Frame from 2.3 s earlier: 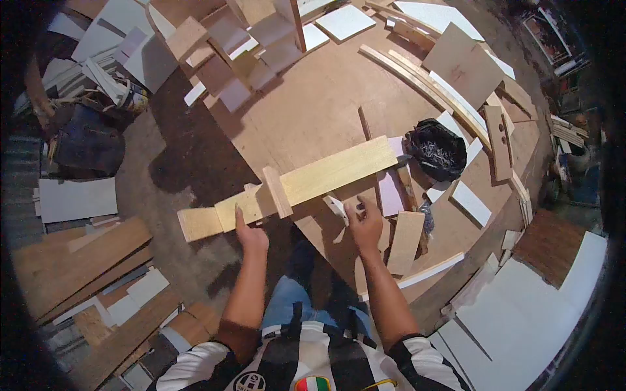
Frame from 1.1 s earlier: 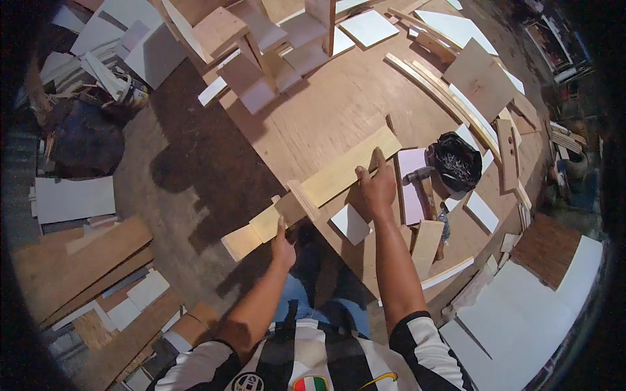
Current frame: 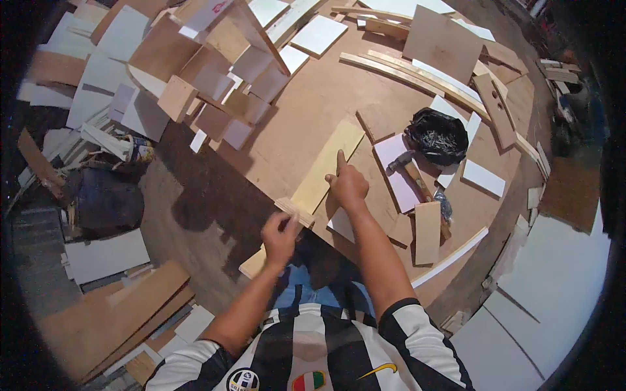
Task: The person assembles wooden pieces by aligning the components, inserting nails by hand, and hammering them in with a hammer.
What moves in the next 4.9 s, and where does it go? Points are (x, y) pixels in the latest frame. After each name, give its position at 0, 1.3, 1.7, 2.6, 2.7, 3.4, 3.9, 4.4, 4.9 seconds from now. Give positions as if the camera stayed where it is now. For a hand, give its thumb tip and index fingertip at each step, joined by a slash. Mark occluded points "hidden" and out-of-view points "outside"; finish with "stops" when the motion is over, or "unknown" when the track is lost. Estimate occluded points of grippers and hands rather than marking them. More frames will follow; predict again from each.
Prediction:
long pale wooden plank assembly: (307, 197) (311, 195) (315, 192) (317, 186) stops
black plastic bag of nails: (437, 137) (437, 137) (439, 137) (426, 151) (424, 152) (419, 154) (415, 154) (416, 153) (416, 149)
left hand: (297, 217)/(293, 214) (312, 194)/(324, 171) (337, 170)/(336, 162) (405, 148)/(410, 138) (406, 148)/(412, 137) (391, 146)/(400, 135) (361, 139)/(365, 129) (371, 122)/(367, 104) (367, 122)/(368, 112)
right hand: (329, 178)/(343, 152) (344, 172)/(352, 159) (403, 157)/(414, 150) (415, 154)/(416, 149) (419, 146)/(420, 143) (420, 147)/(426, 149) (422, 154)/(426, 151) (420, 151)/(423, 149) (426, 147)/(424, 146)

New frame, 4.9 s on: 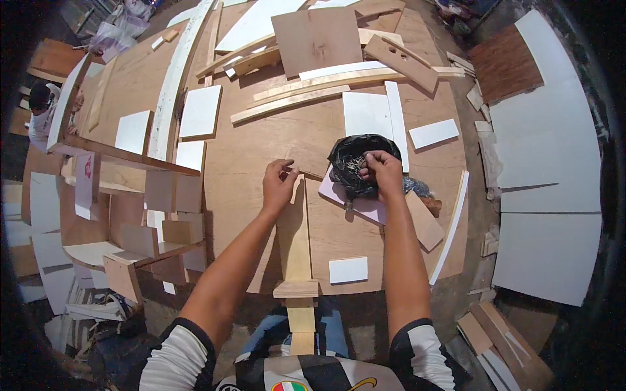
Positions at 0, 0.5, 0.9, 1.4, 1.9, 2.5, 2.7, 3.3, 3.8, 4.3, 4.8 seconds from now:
claw hammer with wooden handle: (430, 204) (430, 204) (430, 204) (430, 204) (430, 204) (366, 196) (369, 195) (372, 182) (340, 246) (339, 258) (334, 266)
small metal nail: (365, 159) (301, 209) (306, 221) (303, 248) (304, 252) stops
left hand: (297, 171)/(291, 161) (304, 219)/(304, 206) (304, 227)/(307, 221) (296, 254)/(297, 243) (303, 258)/(302, 249) stops
right hand: (367, 155)/(364, 155) (303, 211)/(304, 206) (308, 222)/(311, 214) (308, 247)/(308, 245) (308, 255)/(307, 249) (371, 202)/(380, 188) (373, 203)/(380, 189) (367, 196)/(375, 177) (340, 261)/(345, 244) (331, 281)/(339, 263) (330, 284)/(335, 266)

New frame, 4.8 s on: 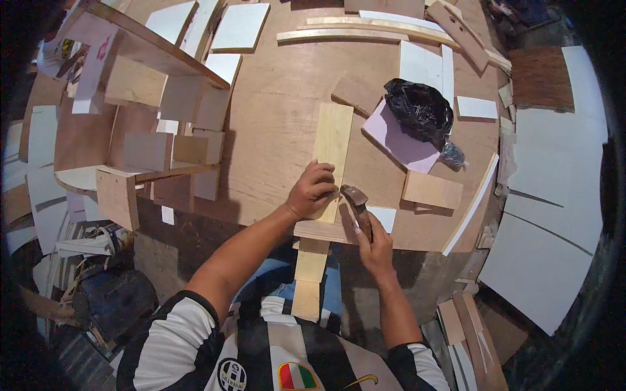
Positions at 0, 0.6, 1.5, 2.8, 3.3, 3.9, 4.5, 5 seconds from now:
claw hammer with wooden handle: (361, 213) (354, 215) (361, 215) (376, 205) (358, 212) stops
left hand: (335, 196)/(334, 190) (333, 198)/(334, 188) (345, 147)/(349, 128) (323, 179)/(334, 171) (337, 196)/(338, 189) (335, 194)/(339, 189) (336, 195)/(340, 190) (339, 166)/(346, 153)
right hand: (360, 230)/(368, 212) (357, 235)/(364, 209) (361, 234)/(372, 208) (376, 228)/(389, 203) (360, 234)/(369, 209) stops

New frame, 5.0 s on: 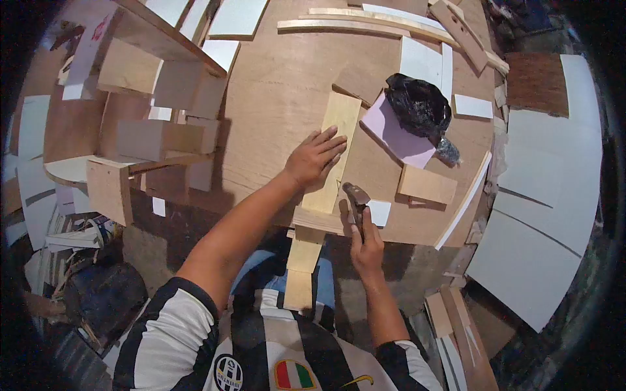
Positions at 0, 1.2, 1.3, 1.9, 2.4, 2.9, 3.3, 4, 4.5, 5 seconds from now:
claw hammer with wooden handle: (358, 208) (352, 203) (361, 208) (381, 187) (390, 179) (399, 172) stops
right hand: (355, 228)/(367, 206) (348, 224)/(358, 204) (353, 224)/(366, 207) (374, 211)/(383, 187) (364, 137)/(378, 113) (371, 95)/(373, 81) (412, 102)/(418, 93) (409, 101)/(414, 99) (421, 101)/(420, 104) (432, 107)/(436, 103)

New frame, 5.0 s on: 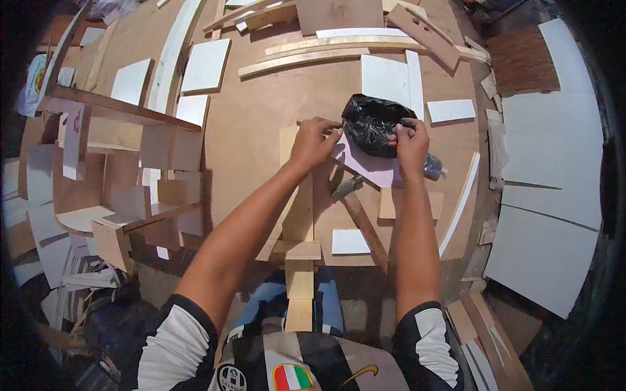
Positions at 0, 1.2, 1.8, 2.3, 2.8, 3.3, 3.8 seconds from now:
claw hammer with wooden handle: (356, 211) (356, 211) (356, 211) (349, 215) (352, 209) (321, 230) (296, 234)
small metal nail: (396, 131) (323, 186) (292, 202) (292, 210) (291, 211) stops
left hand: (340, 133)/(338, 126) (314, 193)/(318, 180) (291, 206)/(288, 200) (289, 213)/(287, 208) stops
right hand: (398, 125)/(402, 119) (326, 187)/(333, 168) (313, 198)/(317, 190) (350, 220)/(362, 205) (351, 214)/(365, 201) (335, 236)/(338, 223) (318, 241)/(317, 219)

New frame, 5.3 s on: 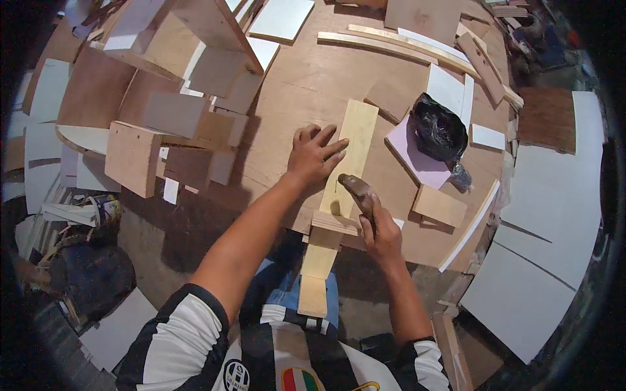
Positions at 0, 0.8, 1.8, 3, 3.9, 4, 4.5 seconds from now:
long pale wooden plank assembly: (338, 195) (338, 194) (339, 195) (329, 203) (310, 192) (314, 192) (324, 191)
claw hammer with wooden handle: (366, 203) (365, 195) (371, 198) (402, 202) stops
brown plywood block: (388, 101) (388, 101) (388, 101) (388, 101) (385, 102) (378, 103) (354, 178)
left hand: (340, 154)/(342, 141) (340, 155)/(345, 142) (340, 155)/(344, 143) (310, 242)/(299, 220) (310, 235)/(304, 221) (315, 238)/(308, 222) (326, 235)/(322, 217)
right hand: (364, 218)/(372, 194) (368, 209)/(373, 184) (371, 215)/(378, 188) (330, 243)/(332, 225) (389, 114)/(408, 91) (389, 116)/(401, 96) (358, 181)/(354, 166)

